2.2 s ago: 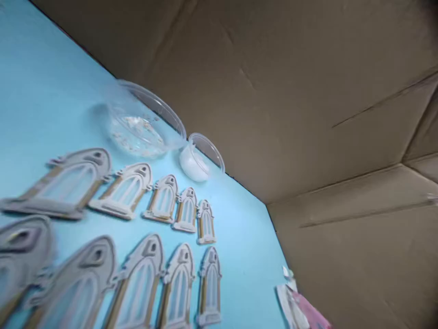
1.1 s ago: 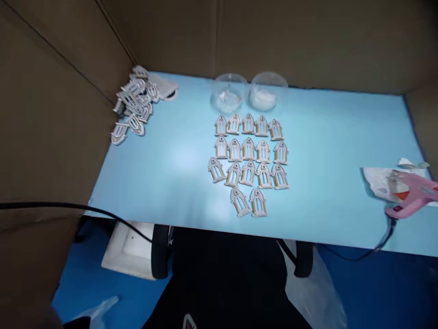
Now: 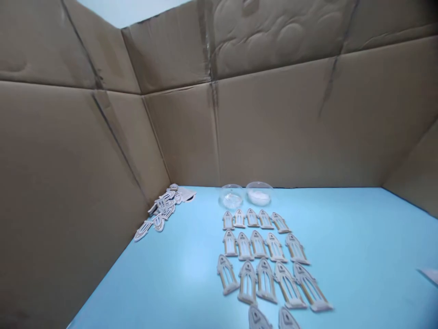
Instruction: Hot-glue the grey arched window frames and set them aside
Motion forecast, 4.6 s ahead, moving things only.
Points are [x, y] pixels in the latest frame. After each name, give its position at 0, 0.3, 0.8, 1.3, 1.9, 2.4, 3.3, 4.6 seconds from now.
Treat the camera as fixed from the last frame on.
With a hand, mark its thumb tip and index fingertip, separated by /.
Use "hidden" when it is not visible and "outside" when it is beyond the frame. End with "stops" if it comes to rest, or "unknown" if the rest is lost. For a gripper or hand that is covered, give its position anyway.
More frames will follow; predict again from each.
stack of translucent plastic panes: [259, 196] [259, 196] [257, 195] [255, 192] [231, 219] [227, 232] [222, 230] [221, 236]

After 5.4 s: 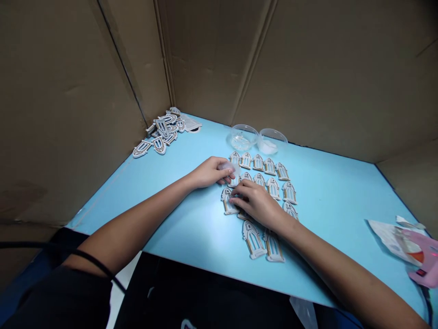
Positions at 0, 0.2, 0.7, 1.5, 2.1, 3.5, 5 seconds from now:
stack of translucent plastic panes: [229, 169] [230, 167] [243, 183] [235, 181] [235, 181] [242, 182] [245, 193]
left hand: [239, 172]/[234, 174] [242, 170]/[235, 173] [258, 190]/[247, 193] [250, 188]/[240, 191] [250, 188]/[240, 192] [259, 188]/[248, 188] [262, 199]/[251, 199]
right hand: [231, 201]/[230, 200] [234, 203]/[235, 204] [261, 188]/[260, 186] [250, 202]/[245, 200] [249, 204]/[248, 204] [275, 196]/[274, 194] [277, 192]/[273, 189]

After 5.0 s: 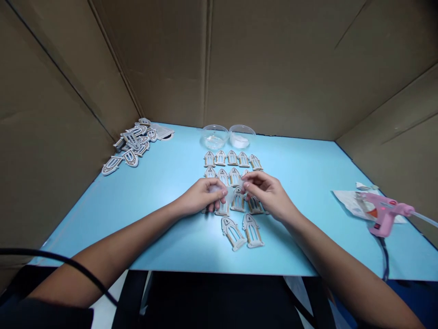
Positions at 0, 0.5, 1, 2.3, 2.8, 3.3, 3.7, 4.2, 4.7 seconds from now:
stack of translucent plastic panes: [218, 191] [215, 185] [215, 190] [215, 181] [216, 181] [217, 187] [219, 190] [219, 185] [220, 182]
left hand: [232, 193]/[225, 195] [225, 185]/[220, 186] [225, 192]/[222, 193] [221, 181]/[224, 177] [224, 181]/[224, 177] [230, 191]/[226, 195] [232, 191]/[227, 193] [233, 183]/[223, 190] [234, 183]/[223, 190]
right hand: [243, 184]/[241, 182] [239, 195]/[238, 195] [236, 201]/[238, 197] [260, 196]/[255, 199] [257, 196]/[254, 198] [254, 187]/[255, 191] [263, 184]/[265, 181] [273, 197]/[264, 192] [270, 198]/[264, 194]

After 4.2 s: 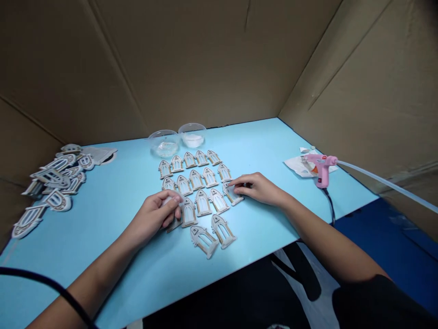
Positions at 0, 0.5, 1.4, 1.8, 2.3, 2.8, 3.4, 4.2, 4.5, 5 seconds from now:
stack of translucent plastic panes: [172, 201] [170, 199] [195, 213] [198, 216] [163, 178] [163, 178] [194, 223] [194, 215] [197, 214] [203, 214]
left hand: [184, 195]/[182, 203] [184, 194]/[181, 203] [196, 222]/[194, 224] [190, 226]/[193, 233] [154, 187]/[157, 181] [156, 186]/[156, 176] [187, 237]/[194, 241] [186, 231]/[195, 230] [193, 233]/[198, 226] [200, 226]/[195, 229]
right hand: [234, 190]/[227, 188] [233, 191]/[227, 189] [196, 219]/[190, 218] [203, 224]/[199, 229] [180, 160]/[178, 157] [176, 170]/[177, 164] [204, 242]/[202, 242] [209, 263]/[204, 243] [210, 267]/[204, 252] [219, 221]/[230, 220]

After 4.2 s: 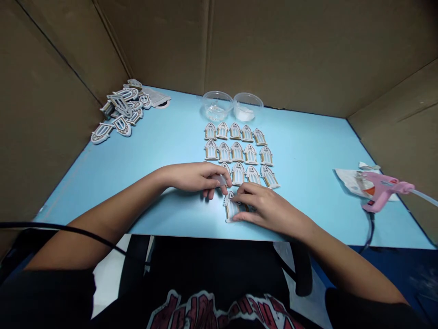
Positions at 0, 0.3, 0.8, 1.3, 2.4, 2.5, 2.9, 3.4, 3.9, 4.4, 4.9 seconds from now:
stack of translucent plastic panes: [220, 181] [223, 181] [229, 184] hidden hidden hidden [227, 174] [241, 114] stops
left hand: [223, 187]/[230, 190] [230, 191]/[234, 188] [238, 187]/[231, 189] [236, 201]/[246, 210] [234, 198]/[244, 203] [239, 190]/[248, 188] [231, 186]/[237, 149] [199, 146]/[206, 133] [212, 171]/[215, 155] [230, 180]/[235, 158] [234, 175]/[236, 148]
right hand: [232, 220]/[230, 204] [232, 223]/[229, 211] [258, 190]/[266, 194] [258, 202]/[252, 194] [246, 206]/[245, 202] [247, 206]/[247, 202] [232, 181]/[226, 181] [249, 96]/[253, 91] [268, 176]/[262, 167] [249, 173]/[242, 156] [257, 174]/[255, 150]

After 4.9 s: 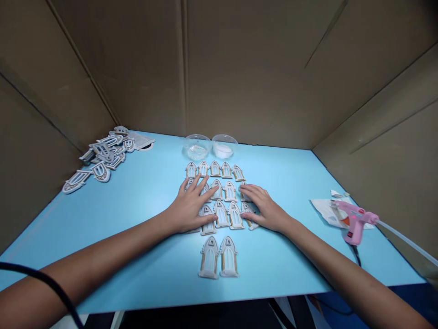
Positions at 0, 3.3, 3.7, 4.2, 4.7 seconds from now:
pink hot glue gun: [357, 219] [340, 218] [284, 180] [275, 183] [318, 170]
grey arched window frame: [209, 258] [217, 265] [211, 258] [203, 248] [203, 248]
grey arched window frame: [229, 258] [229, 260] [230, 247] stops
left hand: [217, 217]/[218, 188] [229, 310]/[245, 281] [231, 283]/[245, 253] [180, 179]/[192, 172] [187, 180]/[183, 171]
right hand: [241, 214]/[237, 188] [321, 217]/[317, 216] [271, 182]/[269, 183] [266, 184]/[262, 190] [305, 171]/[303, 172]

